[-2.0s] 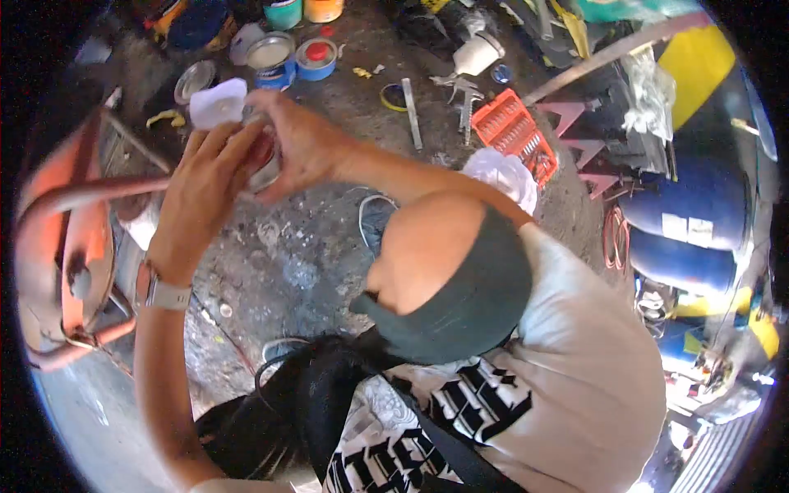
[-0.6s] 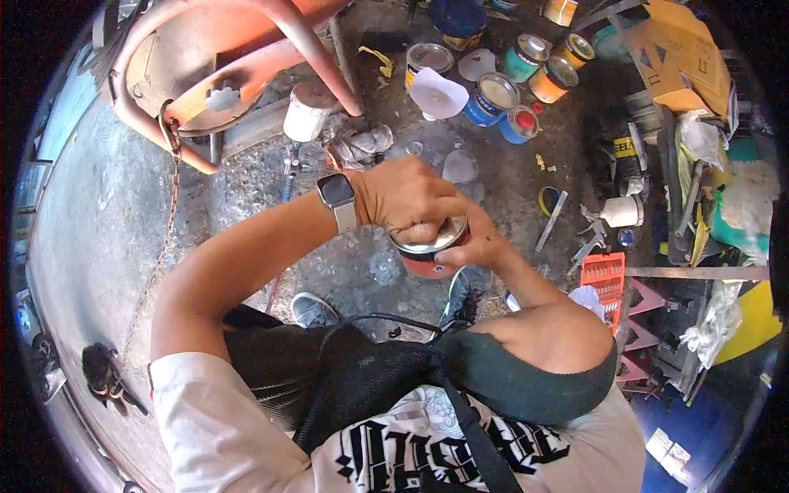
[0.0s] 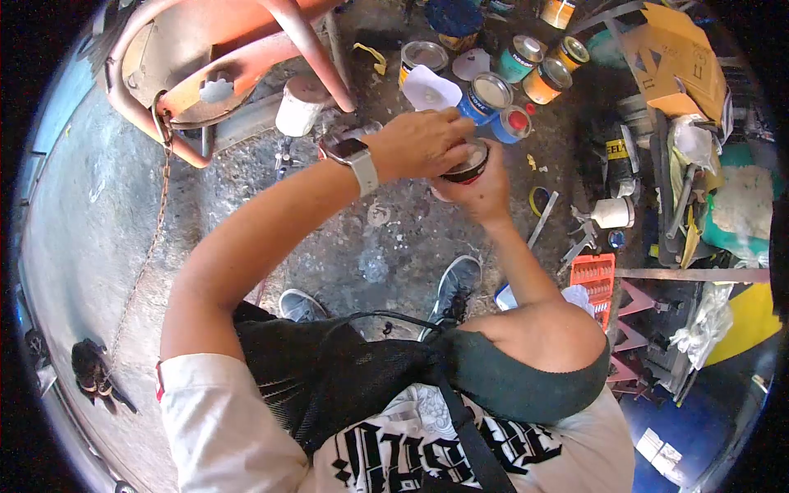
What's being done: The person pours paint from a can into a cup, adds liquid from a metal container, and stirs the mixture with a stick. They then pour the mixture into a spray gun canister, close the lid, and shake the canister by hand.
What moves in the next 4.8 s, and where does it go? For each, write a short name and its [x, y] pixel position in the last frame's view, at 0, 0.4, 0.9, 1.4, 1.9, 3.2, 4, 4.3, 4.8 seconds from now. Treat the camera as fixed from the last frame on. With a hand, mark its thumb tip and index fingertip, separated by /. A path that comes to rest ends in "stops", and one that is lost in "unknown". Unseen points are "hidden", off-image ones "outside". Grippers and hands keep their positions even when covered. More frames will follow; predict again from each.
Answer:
small red and black metal can: [465, 165] [460, 182] [466, 173] [463, 166] [484, 164] [475, 160] [495, 160] [496, 175] [496, 187]
red plastic can cap: hidden [455, 169] hidden hidden hidden hidden [422, 141] [492, 158] [500, 174]
left hand: [450, 140]/[447, 135] [458, 171]/[453, 155] [461, 165]/[460, 151] [480, 142]/[438, 144] [421, 107]/[443, 84] [360, 195]/[346, 198] [432, 154]/[424, 130] [494, 178]/[495, 154] [494, 187]/[506, 166]
right hand: [432, 181]/[474, 143] [434, 204]/[461, 156] [432, 191]/[471, 149] [434, 184]/[480, 139] [458, 184]/[502, 141] [482, 181]/[463, 141] [471, 179]/[517, 141] [466, 195]/[519, 156] [470, 208]/[518, 160]

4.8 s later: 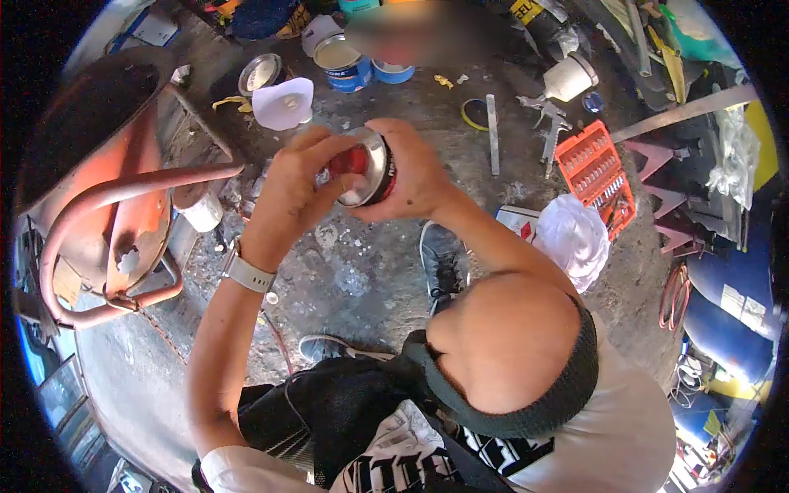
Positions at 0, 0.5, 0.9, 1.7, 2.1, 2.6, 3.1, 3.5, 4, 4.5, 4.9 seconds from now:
small red and black metal can: [367, 168] [357, 229] [313, 232] [417, 32] [454, 45] stops
red plastic can cap: [346, 161] [324, 236] [297, 233] [412, 25] [456, 40] stops
flat metal stirring stick: [493, 134] [493, 134] [493, 134] [493, 134] [493, 134] [493, 134] [489, 121] [407, 103] [326, 143] [335, 155] [330, 156]
left hand: [354, 178]/[351, 144] [331, 259]/[343, 217] [271, 157]/[286, 143] [223, 216]/[203, 176] [234, 284]/[223, 258] [211, 270]/[202, 253] [221, 284]/[214, 266] [228, 275]/[225, 258] [270, 272]/[267, 254] [366, 171]/[334, 140] [363, 162]/[340, 143]
right hand: [357, 208]/[366, 123] [376, 277]/[331, 192] [329, 271]/[292, 183] [405, 59]/[430, 12] [434, 59]/[474, 38] [480, 124]/[495, 120] [492, 154]/[499, 153] [457, 99]/[463, 98] [350, 123]/[344, 114] [342, 156]/[342, 148] [343, 151]/[344, 146]

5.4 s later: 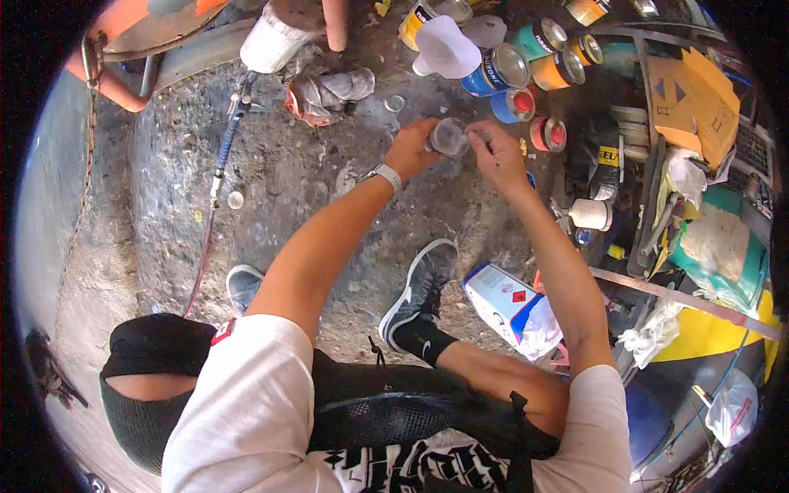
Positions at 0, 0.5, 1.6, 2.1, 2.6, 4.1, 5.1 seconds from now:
right hand: [472, 133]/[470, 127] [484, 129]/[480, 125] [456, 146]/[455, 132] [468, 135]/[467, 123] [465, 132]/[464, 121] [466, 140]/[464, 129] [463, 143]/[461, 133]

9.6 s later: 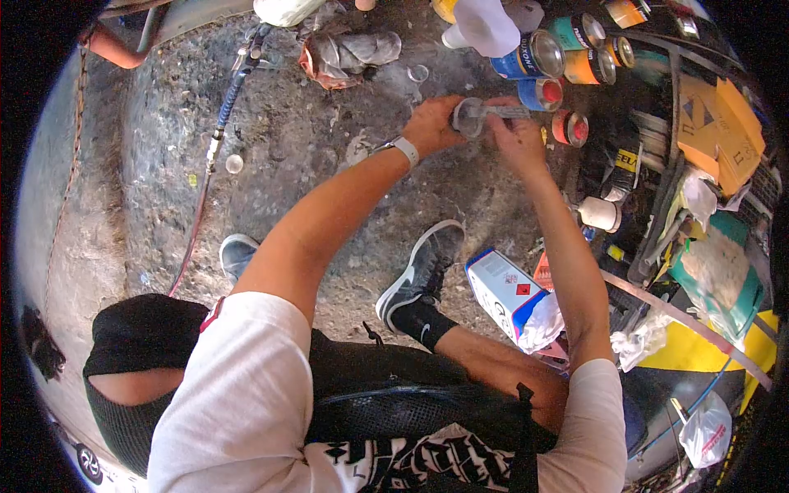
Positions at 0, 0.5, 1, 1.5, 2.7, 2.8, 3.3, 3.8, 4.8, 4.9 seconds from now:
spray gun with white canister: [286, 9] [286, 9] [286, 9] [286, 9] [286, 9] [286, 9] [286, 9] [286, 9] outside outside
left hand: [465, 135]/[467, 105] [465, 136]/[466, 108] [466, 136]/[467, 107] [467, 135]/[466, 108] [465, 136]/[467, 108] [466, 134]/[466, 106] [465, 136]/[466, 107] [447, 137]/[450, 103] [297, 23]/outside [296, 45]/outside
right hand: [488, 120]/[486, 112] [488, 118]/[487, 107] [490, 116]/[490, 104] [489, 117]/[488, 106] [487, 118]/[487, 107] [485, 123]/[484, 112] [490, 119]/[495, 115] [480, 120]/[481, 117] [493, 135]/[490, 139] [483, 165]/[490, 164]

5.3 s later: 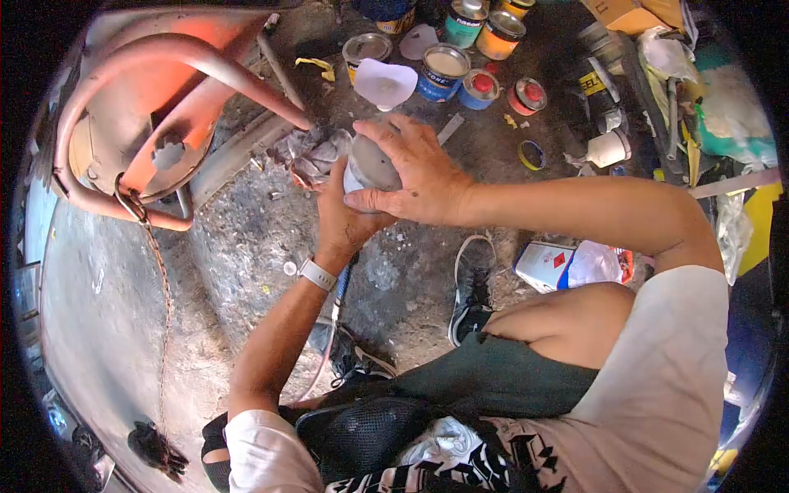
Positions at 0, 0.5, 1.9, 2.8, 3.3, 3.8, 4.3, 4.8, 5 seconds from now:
flat metal stirring stick: [449, 129] [449, 129] [449, 129] [433, 44] [387, 42] [396, 123] [415, 178] [445, 8] [406, 25]
clear plastic mixing cup: [424, 151] [424, 151] [424, 151] [408, 86] [385, 89] [363, 79] [337, 62] [372, 64] [374, 56]
spray gun with white canister: [367, 182] [391, 218] [348, 202] [352, 155] [378, 137] [377, 131] [371, 119] [359, 130] [310, 136]
round grey canister lid: [376, 163] [400, 204] [379, 156] hidden hidden hidden hidden hidden hidden
left hand: [394, 209]/[353, 159] [417, 252]/[399, 193] [371, 250]/[349, 179] [368, 195]/[335, 138] [396, 186]/[360, 126] [399, 182]/[355, 116] [394, 178]/[347, 111] [387, 182]/[336, 114] [361, 187]/[319, 120]
right hand: [356, 207]/[365, 126] [401, 238]/[362, 190] [436, 169]/[449, 176] [422, 68]/[413, 53] [395, 65]/[391, 46] [417, 86]/[364, 72] [387, 116]/[370, 108] [408, 38]/[399, 25] [402, 31]/[399, 29]

